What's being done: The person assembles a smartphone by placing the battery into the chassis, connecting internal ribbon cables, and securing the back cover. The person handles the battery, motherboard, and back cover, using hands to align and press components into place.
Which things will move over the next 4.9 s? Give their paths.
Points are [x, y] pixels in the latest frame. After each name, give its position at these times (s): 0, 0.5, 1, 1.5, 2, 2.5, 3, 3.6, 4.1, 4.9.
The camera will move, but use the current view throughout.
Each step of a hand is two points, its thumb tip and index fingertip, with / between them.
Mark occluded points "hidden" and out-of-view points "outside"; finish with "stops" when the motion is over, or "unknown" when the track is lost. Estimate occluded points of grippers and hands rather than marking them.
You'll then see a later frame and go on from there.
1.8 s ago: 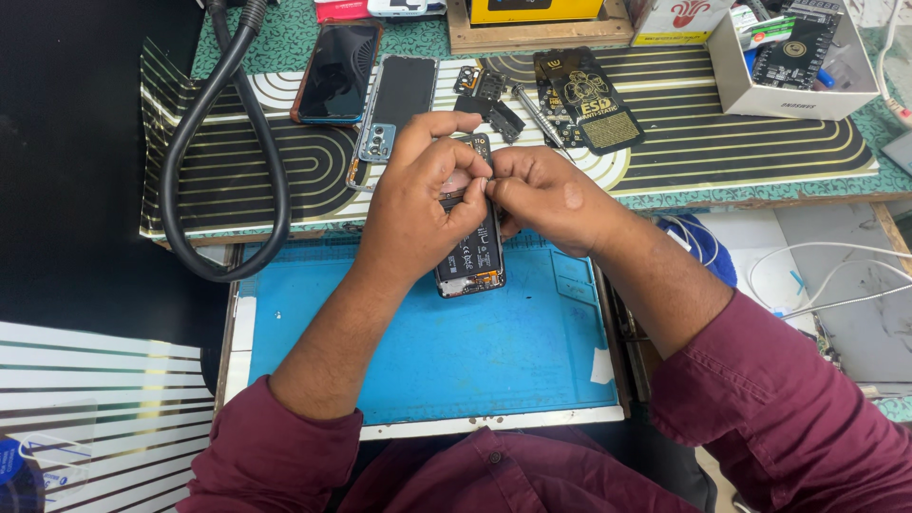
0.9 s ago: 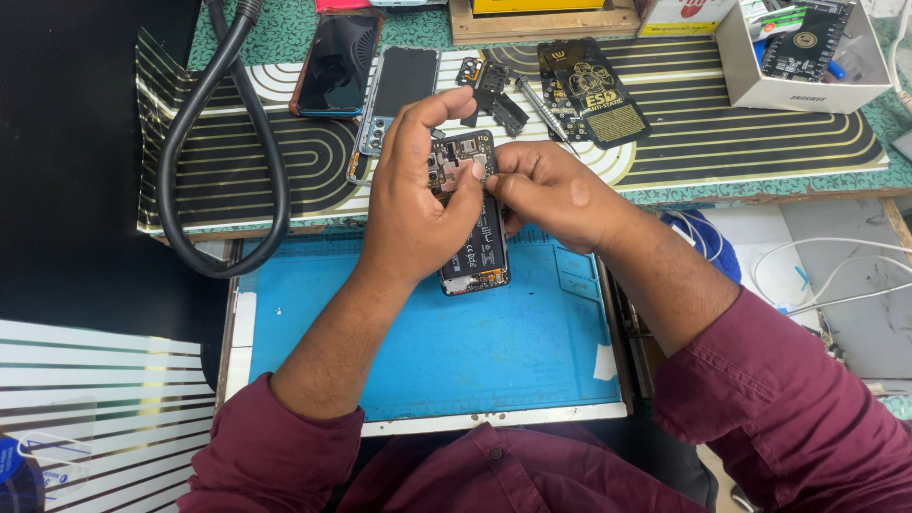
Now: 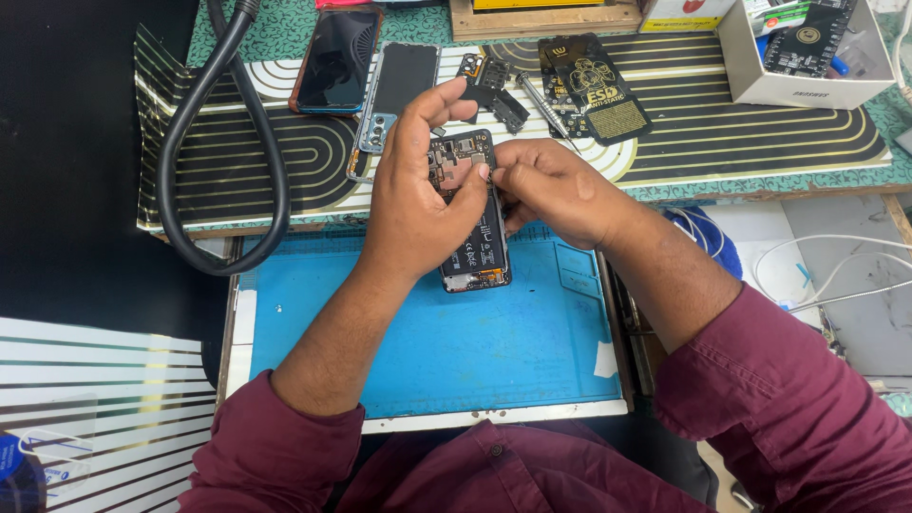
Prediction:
left hand: [477, 170]/[458, 83] [481, 178]/[483, 162] [482, 182]/[481, 168] [481, 185]/[480, 170] [480, 184]/[479, 169] [482, 183]/[481, 169] [482, 184]/[481, 169] [478, 172]/[474, 128] [480, 169]/[476, 115] [472, 171]/[436, 84]
right hand: [497, 171]/[492, 196] [499, 172]/[475, 186] [501, 175]/[481, 188] [494, 182]/[481, 194] [491, 182]/[485, 198] [492, 183]/[480, 197] [492, 183]/[486, 201] stops

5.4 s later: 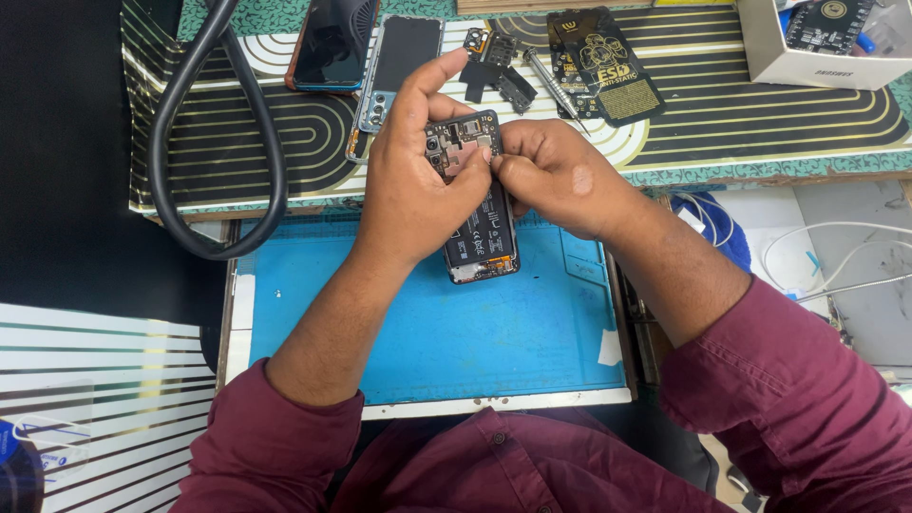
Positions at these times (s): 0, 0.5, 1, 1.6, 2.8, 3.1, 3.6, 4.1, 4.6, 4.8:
opened smartphone chassis with battery: [473, 197] [475, 197] [474, 200] [471, 201] [471, 204] [472, 205] [474, 204] [477, 205] [555, 120] [535, 115]
left hand: [477, 153]/[455, 60] [478, 156]/[460, 62] [479, 161]/[457, 60] [480, 161]/[466, 57] [470, 141]/[453, 65] [474, 132]/[462, 59] [456, 131]/[452, 64] [468, 128]/[453, 61] [442, 101]/[440, 59] [452, 110]/[455, 71]
right hand: [494, 161]/[494, 185] [497, 164]/[474, 174] [494, 171]/[477, 183] [494, 173]/[483, 184] [499, 164]/[485, 181] [494, 163]/[489, 185] [489, 163]/[487, 183] [478, 162]/[490, 182] [568, 53]/[551, 61] [556, 55]/[538, 58]

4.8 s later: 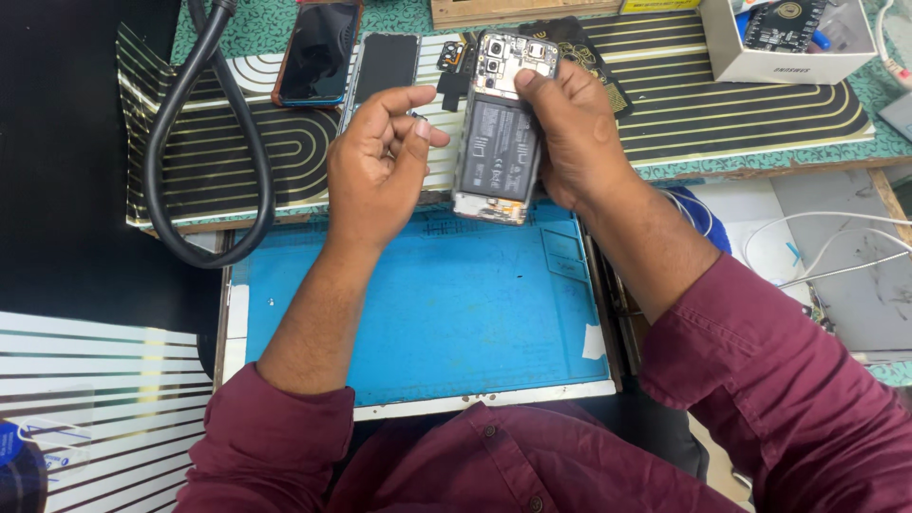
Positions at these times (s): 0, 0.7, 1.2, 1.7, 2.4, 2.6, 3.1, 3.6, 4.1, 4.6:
opened smartphone chassis with battery: [506, 128] [507, 107] [506, 111] [540, 103] [565, 99] [563, 100] [552, 105] [541, 113] [536, 148] [514, 170]
small black speaker cover: [488, 105] [488, 105] [488, 105] [488, 105] [493, 107] [497, 108] [468, 66] [472, 67] [457, 72] [444, 91]
left hand: [427, 126]/[428, 92] [475, 158]/[469, 110] [488, 178]/[470, 125] [481, 157]/[481, 93] [485, 114]/[501, 97] [492, 108]/[494, 102] [457, 54]/[451, 53] [456, 87]/[458, 76] [464, 101]/[461, 83] [446, 94]/[402, 27]
right hand: [520, 73]/[505, 76] [544, 49]/[524, 58] [536, 55]/[519, 57] [590, 38]/[549, 56] [609, 31]/[567, 77] [606, 38]/[555, 59] [595, 32]/[545, 49] [578, 36]/[532, 64] [532, 57]/[505, 91] [506, 87]/[475, 111]

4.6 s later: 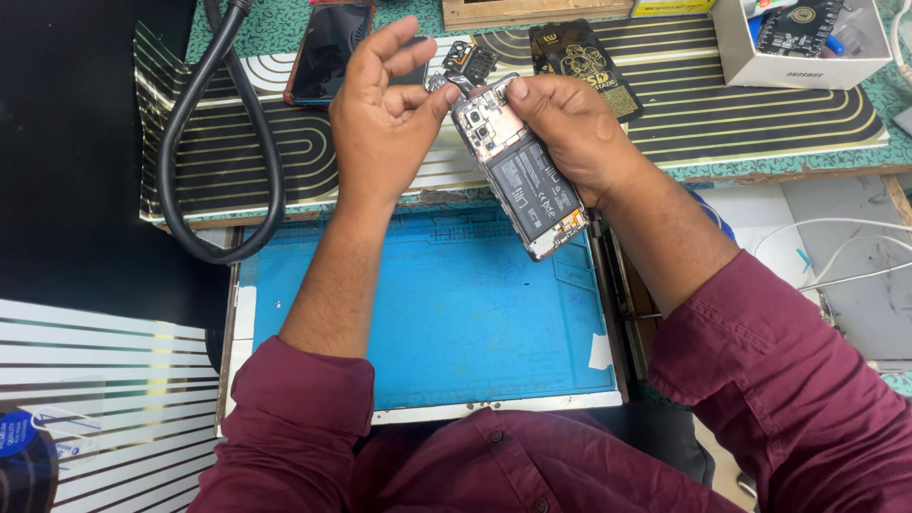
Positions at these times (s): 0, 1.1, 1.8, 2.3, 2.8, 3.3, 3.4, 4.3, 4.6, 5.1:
opened smartphone chassis with battery: [520, 168] [521, 162] [535, 140] [538, 138] [544, 137] [543, 141] [539, 142] [529, 161] [530, 133] [509, 80]
small black speaker cover: [450, 88] [469, 71] [494, 40] [490, 39] [495, 31] [497, 37] [495, 41] [464, 82] [420, 75] [434, 118]
silver screwdriver: [508, 79] [508, 79] [508, 79] [485, 134] [339, 82] [302, 181] [307, 177] [306, 166] stops
left hand: [453, 92]/[409, 24] [417, 63]/[420, 64] [440, 142]/[446, 132] [481, 145]/[484, 136] [318, 114]/[314, 106] [288, 199]/[283, 195] [297, 195]/[290, 187] [450, 94]/[437, 49] [406, 94]/[385, 65] [418, 104]/[402, 79]
right hand: [513, 84]/[482, 108] [524, 78]/[499, 106] [551, 50]/[524, 83] [556, 48]/[527, 75] [569, 42]/[536, 74] [562, 46]/[535, 80] [557, 51]/[529, 83] [531, 76]/[507, 105] [553, 47]/[523, 72] [565, 51]/[556, 28]

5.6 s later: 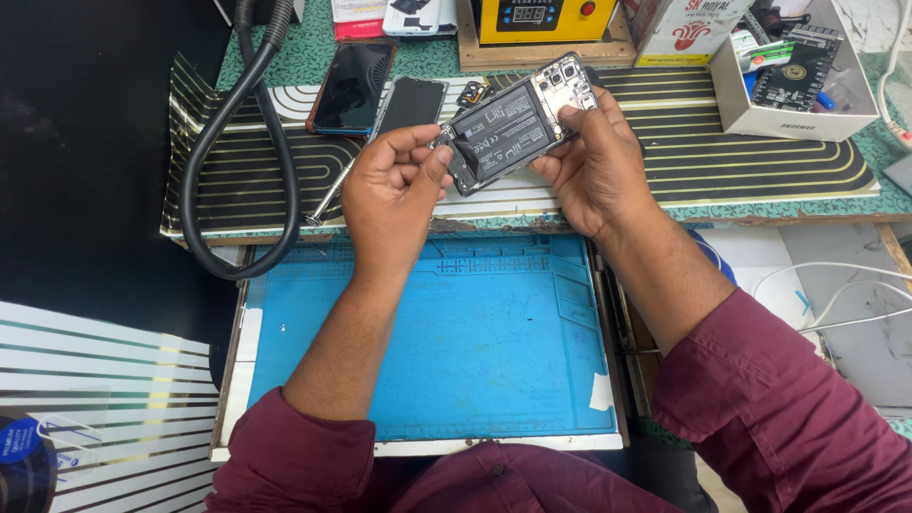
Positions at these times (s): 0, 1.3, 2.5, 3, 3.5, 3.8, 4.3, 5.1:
opened smartphone chassis with battery: [516, 123] [513, 125] [467, 100] [461, 140] [484, 141] [496, 144] [522, 168] [511, 193]
small black speaker cover: [456, 161] [454, 166] [483, 185] [504, 214] [555, 164] hidden hidden hidden
left hand: [448, 154]/[435, 132] [457, 165]/[442, 116] [484, 179]/[456, 150] [485, 182]/[470, 151] [495, 191]/[508, 155] [506, 210]/[501, 155] [303, 174]/[298, 143] [418, 126]/[419, 107]
right hand: [568, 107]/[562, 83] [569, 106]/[566, 78] [508, 154]/[511, 88] [494, 171]/[488, 105] [513, 204]/[497, 100] [532, 198]/[507, 90] [559, 205]/[538, 143] [548, 228]/[530, 169]

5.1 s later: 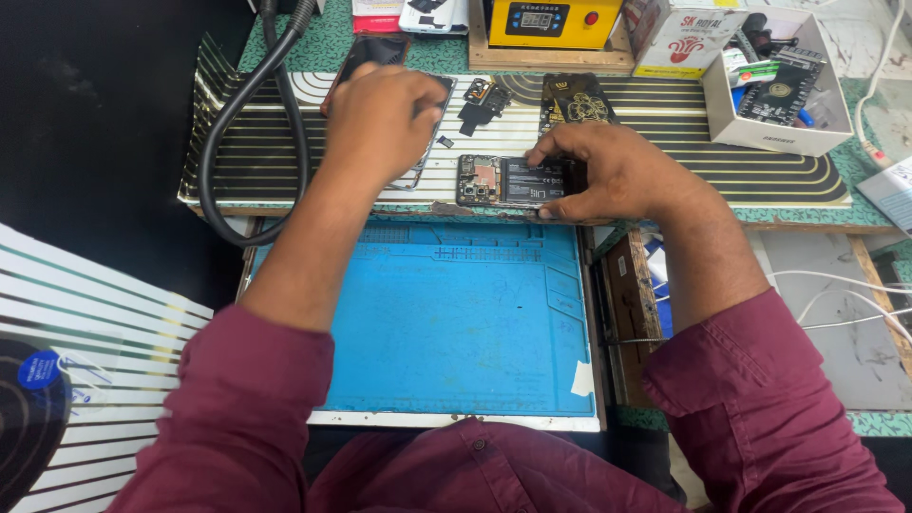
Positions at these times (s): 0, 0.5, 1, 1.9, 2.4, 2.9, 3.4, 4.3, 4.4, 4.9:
black motherboard cover with camera cutouts: [483, 101] [495, 104] [486, 80] [539, 124] [537, 129] [532, 134] [534, 131] [491, 182] stops
black and gold ESD card: [577, 105] [577, 105] [587, 99] [612, 120] stops
left hand: [434, 116]/[436, 99] [493, 114]/[504, 77] [476, 74]/[470, 51] [484, 177]/[490, 180] [486, 177]/[489, 179] [487, 179]/[490, 189] [470, 180]/[491, 183] [437, 175]/[468, 155] [439, 177]/[467, 163] [454, 178]/[471, 183]
right hand: [548, 217]/[535, 162] [552, 152]/[561, 137] [567, 127]/[577, 118] [528, 134]/[553, 113] [524, 143]/[550, 120] [521, 150]/[542, 126] [525, 144]/[547, 123] [498, 210]/[499, 168] [497, 210]/[498, 168] [498, 213]/[497, 176]

